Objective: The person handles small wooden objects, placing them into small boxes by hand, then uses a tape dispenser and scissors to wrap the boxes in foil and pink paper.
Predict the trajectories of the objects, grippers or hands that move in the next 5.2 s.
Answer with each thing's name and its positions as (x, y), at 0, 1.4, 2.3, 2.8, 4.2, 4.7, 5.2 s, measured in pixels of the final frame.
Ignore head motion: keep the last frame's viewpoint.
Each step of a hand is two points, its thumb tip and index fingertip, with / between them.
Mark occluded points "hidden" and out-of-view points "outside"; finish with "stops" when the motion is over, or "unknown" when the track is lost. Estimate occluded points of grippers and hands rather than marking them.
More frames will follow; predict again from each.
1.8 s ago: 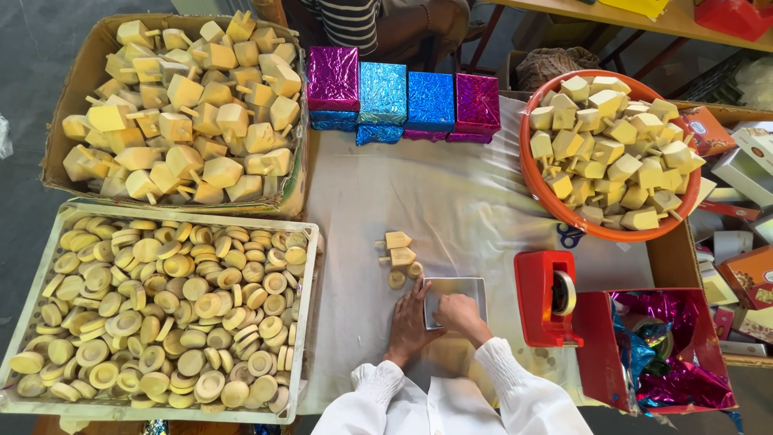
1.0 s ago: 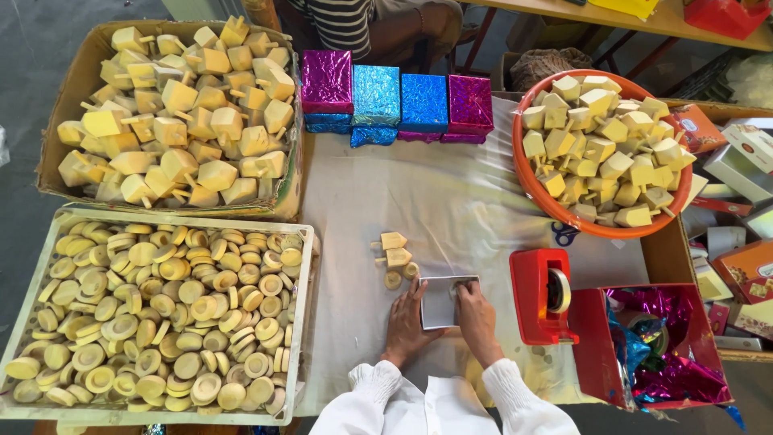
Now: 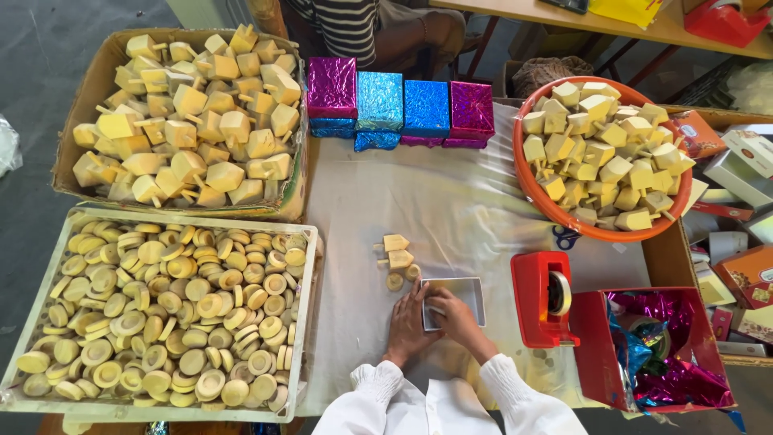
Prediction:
white wiping cloth: (435, 308) (463, 292) (441, 302) (435, 297) (440, 291) (468, 289) (442, 309)
right hand: (433, 315)/(426, 301) (465, 306)/(461, 290) (440, 296)/(439, 288) (434, 301)/(430, 288) (446, 304)/(435, 286) (464, 305)/(466, 295) (441, 311)/(449, 309)

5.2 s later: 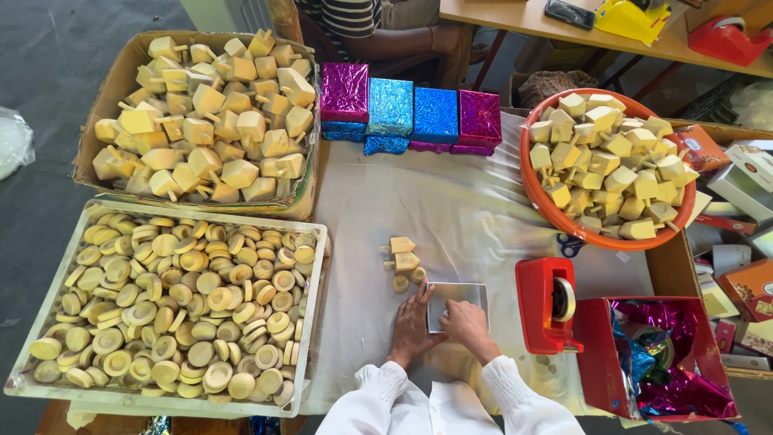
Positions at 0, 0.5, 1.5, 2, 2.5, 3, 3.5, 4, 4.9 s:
white wiping cloth: (446, 314) (460, 299) (461, 319) (439, 302) (464, 304) (454, 310) (440, 319) (509, 321) (498, 328)
left hand: (448, 337)/(430, 285) (450, 336)/(429, 285) (450, 336)/(430, 286) (450, 333)/(431, 286) (451, 335)/(430, 287) (451, 335)/(427, 285) (450, 336)/(426, 284) (387, 268)/(399, 251) (399, 257)/(390, 237)
right hand: (444, 316)/(452, 314) (462, 305)/(465, 292) (476, 325)/(461, 323) (449, 313)/(436, 296) (470, 308)/(472, 305) (454, 312)/(459, 314) (439, 308)/(437, 310) (518, 322)/(518, 318) (498, 326)/(503, 321)

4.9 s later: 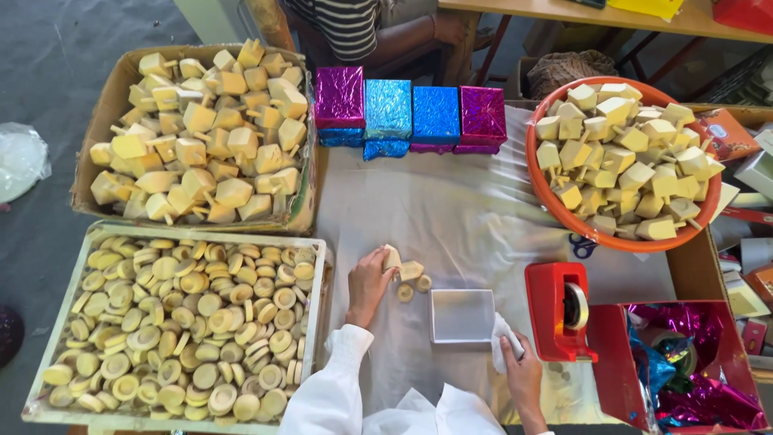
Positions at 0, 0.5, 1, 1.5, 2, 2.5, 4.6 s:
white wiping cloth: (504, 340) (502, 333) (473, 375) (452, 371) (452, 370) (480, 369) (475, 370)
wooden spinning top: (390, 256) (449, 312) (439, 306) stops
wooden spinning top: (411, 271) (411, 271) (411, 271) (411, 271) (411, 271) (421, 268) (474, 329)
left hand: (397, 271)/(387, 251) (454, 324)/(450, 294) (436, 317)/(419, 289) (426, 316)/(424, 307) (429, 318)/(428, 310) (422, 277)/(415, 256) outside
right hand: (504, 338)/(509, 332) (506, 344)/(510, 334) (467, 335)/(470, 328) (443, 332)/(448, 319) (445, 332)/(450, 322) (474, 332)/(476, 321) (481, 331)/(481, 334)

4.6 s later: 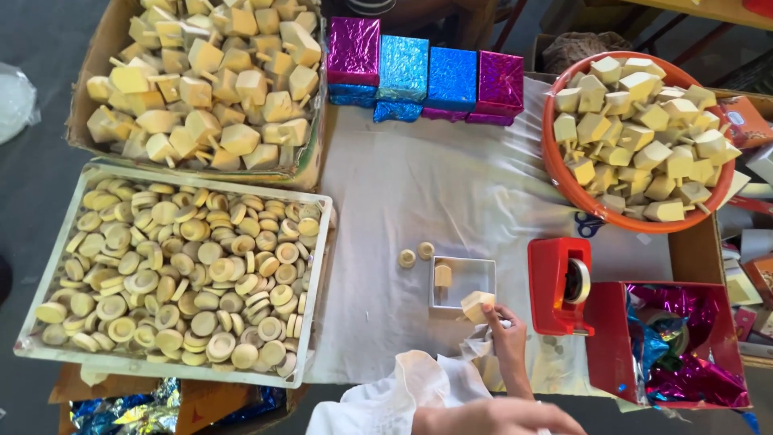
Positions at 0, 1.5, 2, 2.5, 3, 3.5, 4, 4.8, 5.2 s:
white wiping cloth: (477, 344) (486, 358) (481, 351) (486, 347) (492, 344) (490, 338) (485, 333) (526, 292) (521, 292)
wooden spinning top: (477, 306) (481, 293) (478, 295) (482, 296) (487, 290) stops
round wooden disc: (407, 257) (407, 257) (407, 257) (407, 257) (414, 260) (425, 254) (432, 251) (428, 275) (437, 285)
round wooden disc: (425, 250) (425, 250) (425, 250) (425, 250) (425, 250) (425, 250) (434, 255) (425, 283) (435, 290)
left hand: outside (483, 309)/(467, 269) (479, 304)/(471, 271) (483, 302)/(475, 279) (420, 262)/(418, 251) (425, 262)/(422, 239) (429, 262)/(436, 241) (437, 284)/(414, 264) (443, 296)/(421, 273)
right hand: (486, 306)/(484, 310) (489, 323)/(496, 313) (484, 315)/(488, 311) (492, 313)/(494, 308) (505, 314)/(508, 307) (500, 306)/(503, 302) (498, 303)/(500, 300) (511, 310)/(525, 292) (515, 307)/(531, 286)

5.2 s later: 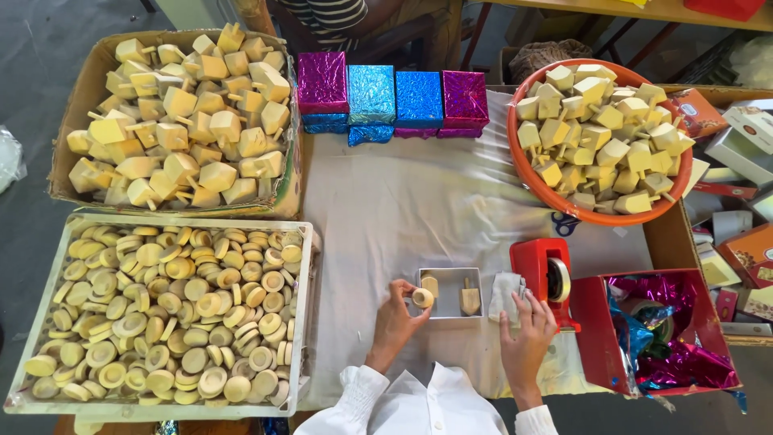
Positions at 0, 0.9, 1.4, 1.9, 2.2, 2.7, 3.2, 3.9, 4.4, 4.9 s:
round wooden disc: (423, 297) (449, 311) (448, 302) (444, 305) (443, 304) hidden hidden hidden hidden (452, 298)
round wooden disc: (420, 302) (441, 314) (408, 293) (408, 295) (409, 295) (436, 306) (444, 305) (443, 285) (446, 281) (452, 277)
left hand: (429, 308)/(406, 286) (454, 321)/(426, 297) (420, 302)/(396, 280) (418, 303)/(403, 286) (420, 302)/(404, 285) (438, 318)/(428, 286) (446, 319)/(444, 285) (413, 311)/(391, 283) (421, 316)/(407, 289) (451, 331)/(442, 302)
right hand: (499, 314)/(513, 291) (463, 318)/(463, 309) (455, 303)/(452, 291) (452, 304)/(443, 296) (451, 305)/(444, 301) (447, 314)/(448, 299) (444, 315)/(451, 296) (444, 291)/(449, 277) (445, 288)/(453, 274) (516, 314)/(522, 304)

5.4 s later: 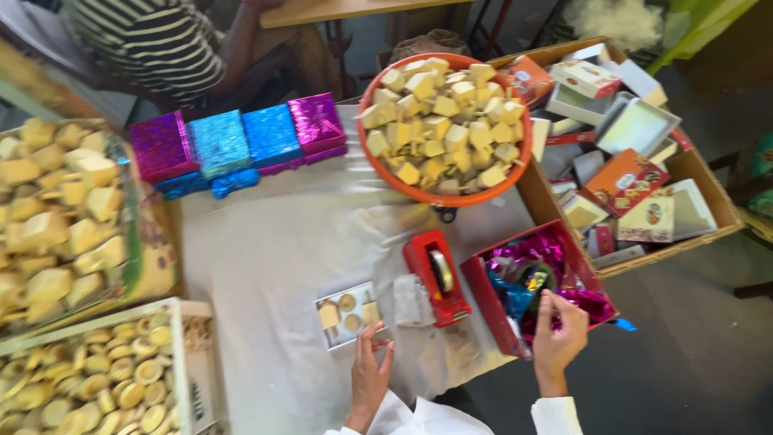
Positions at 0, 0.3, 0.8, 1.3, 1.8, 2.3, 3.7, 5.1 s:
orange printed box lid: (624, 182) (624, 182) (624, 182) (632, 180) (645, 170) (636, 204) (646, 199) hidden
left hand: (392, 344)/(380, 322) (415, 332)/(405, 315) (425, 338)/(412, 327) (411, 342)/(398, 332) (403, 346)/(391, 337) (397, 345)/(384, 335) (363, 351)/(352, 340) (363, 360)/(350, 352)
right hand: (543, 296)/(546, 292) (635, 271)/(638, 266) (626, 214)/(641, 214) (622, 201)/(619, 205) (654, 199)/(648, 202) (663, 215)/(673, 214) (684, 223)/(686, 217) (569, 175)/(573, 164)

